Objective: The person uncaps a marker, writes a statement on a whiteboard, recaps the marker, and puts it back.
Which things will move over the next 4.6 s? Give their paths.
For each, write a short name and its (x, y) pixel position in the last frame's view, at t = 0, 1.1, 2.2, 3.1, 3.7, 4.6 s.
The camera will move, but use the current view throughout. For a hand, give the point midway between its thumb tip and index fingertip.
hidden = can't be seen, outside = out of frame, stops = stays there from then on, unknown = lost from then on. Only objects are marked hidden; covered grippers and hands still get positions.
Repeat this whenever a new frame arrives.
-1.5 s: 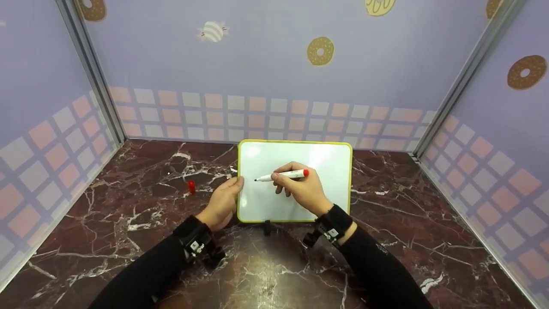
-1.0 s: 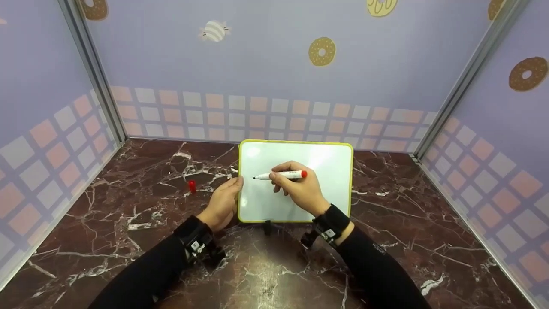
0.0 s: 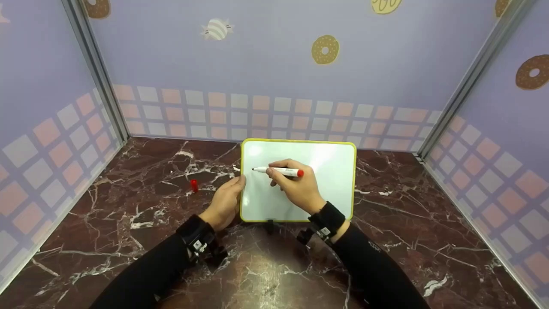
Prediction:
white marker with red end: (279, 171) (278, 172) (277, 175) (277, 180) (276, 182) (276, 187)
right hand: (266, 166) (265, 167) (264, 171) (263, 176) (263, 179) (262, 184)

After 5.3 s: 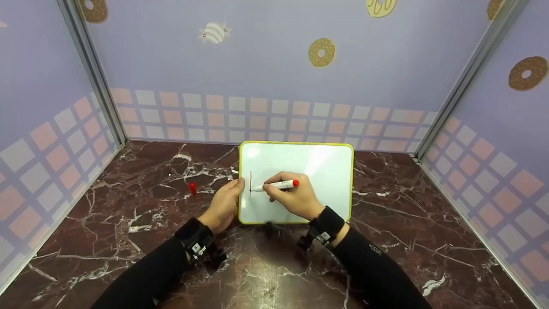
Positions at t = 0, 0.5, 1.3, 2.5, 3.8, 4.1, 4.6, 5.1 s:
white marker with red end: (275, 186) (276, 182) (275, 182) (278, 181) (283, 179) stops
right hand: (262, 183) (262, 178) (261, 178) (265, 176) (270, 175) stops

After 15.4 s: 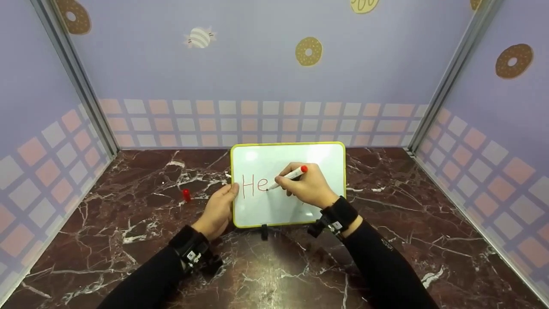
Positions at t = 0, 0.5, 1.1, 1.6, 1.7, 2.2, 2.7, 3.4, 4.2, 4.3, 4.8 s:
white marker with red end: (287, 179) (289, 176) (292, 170) (301, 173) (299, 175) (295, 177) (294, 176) (294, 176) (294, 178) stops
right hand: (274, 177) (276, 174) (280, 168) (287, 170) (286, 171) (282, 172) (282, 172) (281, 172) (281, 174) stops

